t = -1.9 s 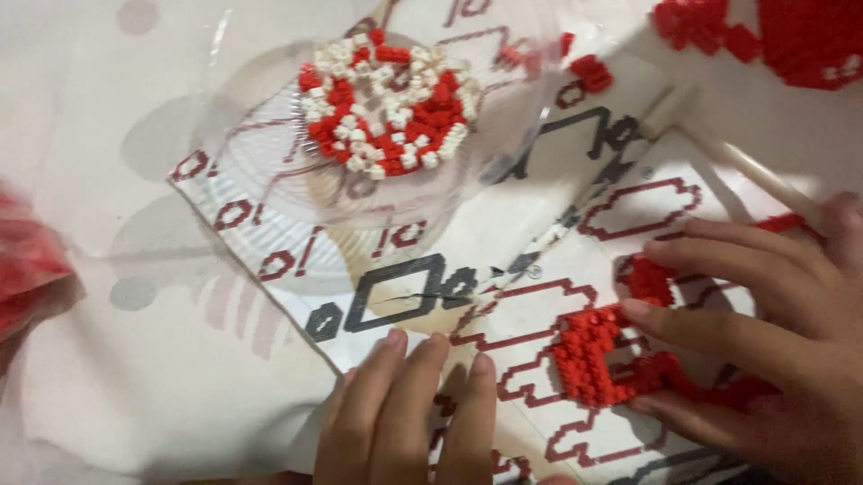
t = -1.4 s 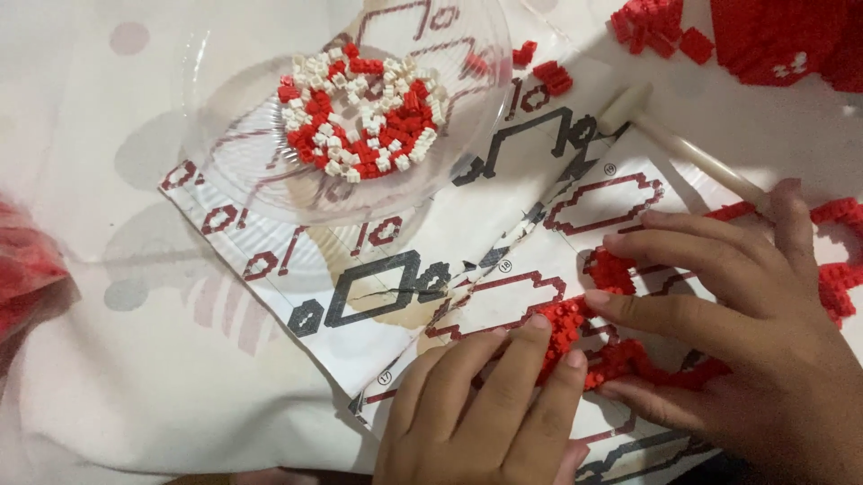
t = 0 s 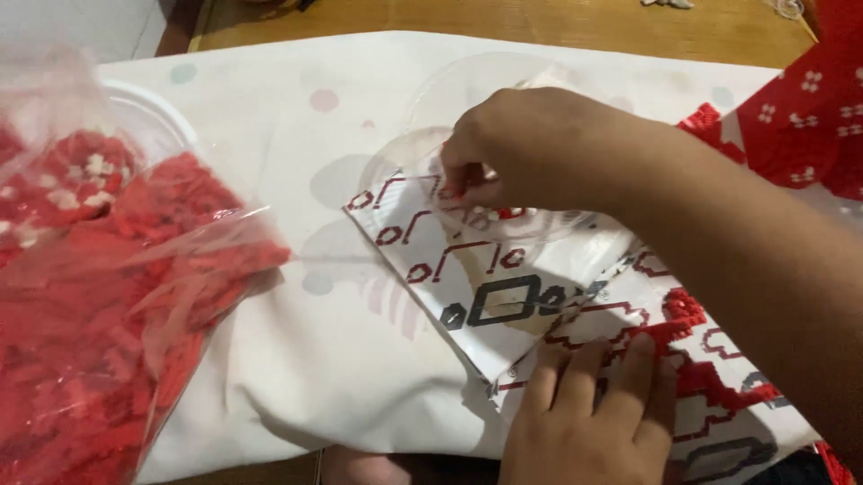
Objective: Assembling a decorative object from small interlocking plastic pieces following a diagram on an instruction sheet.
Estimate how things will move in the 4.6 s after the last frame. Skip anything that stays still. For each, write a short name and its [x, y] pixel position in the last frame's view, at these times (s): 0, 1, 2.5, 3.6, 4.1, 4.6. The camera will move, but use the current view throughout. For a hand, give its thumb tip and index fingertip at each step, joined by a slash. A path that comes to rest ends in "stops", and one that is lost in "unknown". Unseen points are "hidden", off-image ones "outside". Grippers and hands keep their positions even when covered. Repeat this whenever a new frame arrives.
red block outline assembly: [701, 337] [780, 311] [780, 309] [774, 310] stops
small red block: hidden [712, 344] [693, 389] [687, 372] stops
left hand: [655, 397]/[667, 370] [691, 406]/[668, 361] [682, 385]/[681, 395] [669, 393]/[682, 394] [669, 385]/[675, 396] [667, 386]/[679, 394]
right hand: [472, 201]/[471, 198] [735, 346]/[737, 340] [713, 411]/[703, 399] [697, 386]/[702, 379] stops

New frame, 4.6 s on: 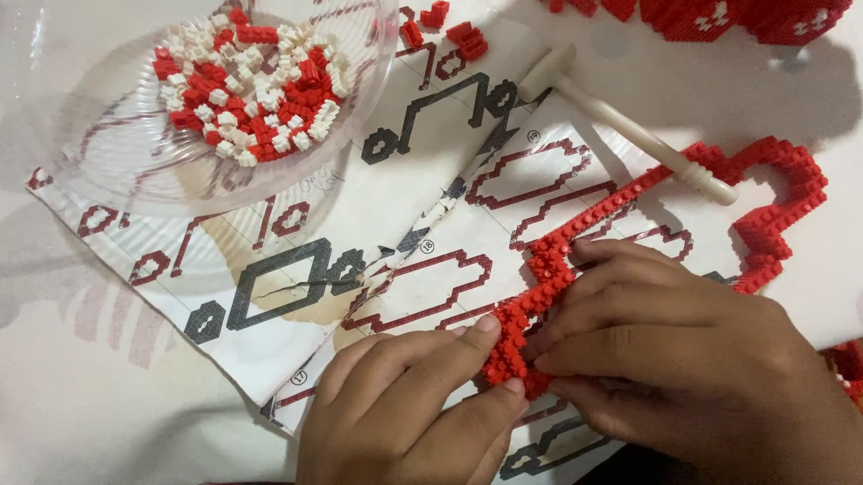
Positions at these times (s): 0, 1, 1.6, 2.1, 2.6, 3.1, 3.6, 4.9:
red block outline assembly: [645, 247] [641, 247] [641, 247] [643, 249] [642, 250] [638, 244] [607, 242] [567, 304]
left hand: [505, 379]/[518, 390] [494, 378]/[502, 406] [506, 372]/[510, 391] [509, 368]/[507, 396] [508, 369]/[508, 398] [518, 387]/[510, 384] [491, 395]/[486, 351] [498, 399]/[499, 359]
right hand: [550, 378]/[548, 374] [547, 387]/[542, 369] [549, 368]/[550, 378] [551, 364]/[548, 375] [552, 365]/[548, 375] [551, 371]/[549, 373] [556, 379]/[539, 373] [300, 57]/[337, 17]

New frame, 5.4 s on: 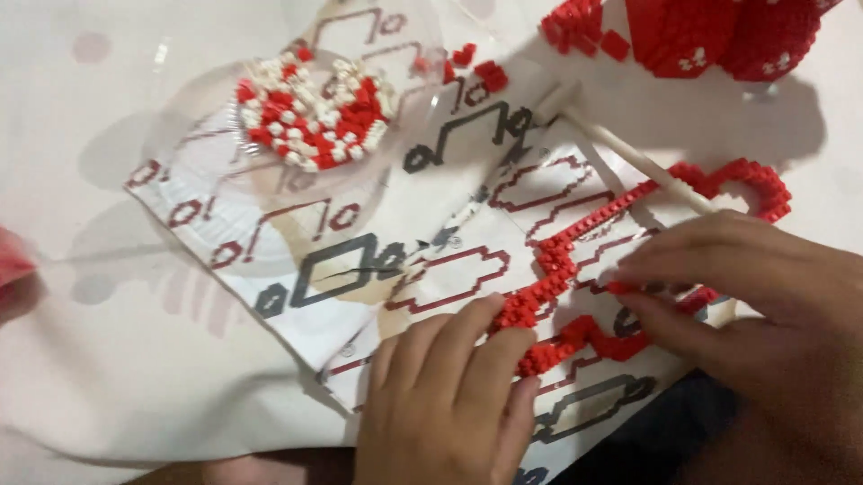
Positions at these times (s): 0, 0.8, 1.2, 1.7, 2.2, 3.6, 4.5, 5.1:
red block outline assembly: [634, 267] [646, 264] [645, 254] [649, 260] [650, 242] [645, 248] [640, 249] [641, 243]
small red block: [618, 287] [619, 280] [601, 282] [592, 320] [554, 344] hidden hidden hidden
small red block: hidden [602, 285] hidden hidden hidden [602, 258] [605, 294] [563, 334]
left hand: [528, 369]/[528, 335] [523, 366]/[518, 330] [522, 360]/[532, 346] [537, 357]/[536, 337] [527, 360]/[536, 337] [511, 335]/[554, 337] [532, 344]/[546, 342] [529, 343]/[549, 342]
right hand: [623, 288]/[618, 265] [672, 278]/[680, 253] [613, 285]/[608, 275] [604, 329]/[603, 313] [575, 345]/[566, 340] [617, 270]/[614, 259] [631, 301]/[614, 277] [575, 349]/[559, 336]

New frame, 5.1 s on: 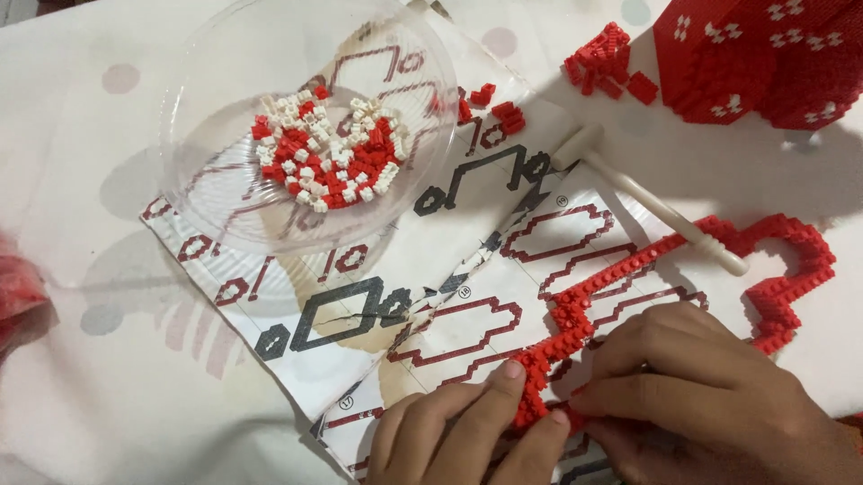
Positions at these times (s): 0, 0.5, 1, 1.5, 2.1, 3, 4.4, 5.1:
left hand: [536, 411]/[558, 412] [545, 409]/[558, 417] [542, 419]/[554, 417] [554, 432]/[557, 412] [566, 428]/[571, 422] [566, 422]/[563, 429] [553, 415]/[563, 427] [560, 429]/[553, 418]
right hand: [586, 420]/[570, 402] [585, 428]/[583, 412] [584, 418]/[592, 408] [581, 413]/[589, 406] [587, 420]/[590, 407] [591, 426]/[570, 397] [594, 429]/[573, 398] [585, 425]/[576, 411]

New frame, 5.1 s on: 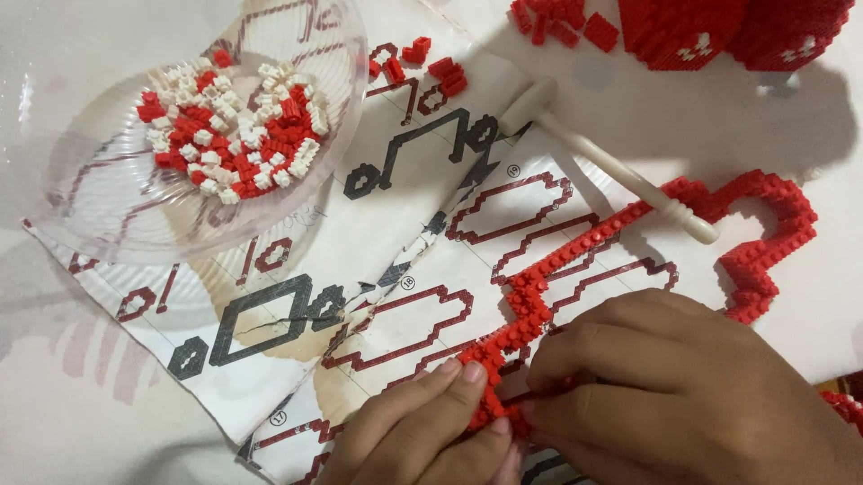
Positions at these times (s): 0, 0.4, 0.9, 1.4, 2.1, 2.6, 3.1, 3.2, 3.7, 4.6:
red block outline assembly: [634, 286] [635, 290] [641, 296] [638, 307] [641, 327] [651, 331] [640, 339] [639, 338] [634, 356] [630, 325]
small red block: hidden hidden hidden hidden hidden hidden hidden hidden [401, 64] [593, 316]
left hand: [516, 435]/[507, 423] [498, 424]/[489, 465] [490, 423]/[495, 423] [516, 434]/[518, 417] [528, 484]/[509, 428] [524, 449]/[502, 451] [496, 450]/[500, 424] [490, 456]/[496, 421] [499, 459]/[507, 427] [514, 435]/[511, 406]
right hand: [541, 429]/[533, 414] [540, 417]/[544, 422] [551, 434]/[526, 401] [574, 456]/[558, 430] [568, 427]/[560, 441] [558, 434]/[536, 419] [592, 396]/[588, 366] [597, 360]/[599, 327] [390, 83]/[424, 84] [601, 331]/[572, 302]

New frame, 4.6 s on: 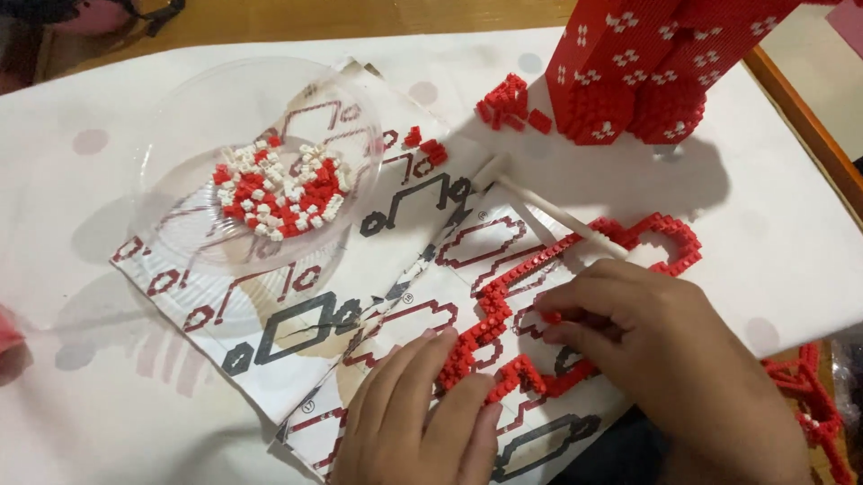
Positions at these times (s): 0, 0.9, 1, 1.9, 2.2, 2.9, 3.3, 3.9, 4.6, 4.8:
small red block: [550, 318] [548, 326] [549, 318] [533, 320] [522, 311] [538, 309] stops
left hand: [491, 398]/[488, 378] [491, 396]/[492, 382] [491, 397]/[492, 381] [474, 367]/[459, 340] [488, 369]/[471, 352] [498, 401]/[493, 388] [484, 393]/[478, 389] [477, 415]/[473, 400] [477, 437]/[477, 405] [513, 479]/[472, 405]
right hand: [557, 329]/[535, 309] [548, 334]/[554, 328] [549, 326]/[553, 325] [537, 339]/[537, 303] [546, 319]/[522, 300] [545, 323]/[531, 294] [540, 318]/[528, 291] [536, 317]/[526, 294] [531, 320]/[533, 306] [533, 318]/[537, 308]

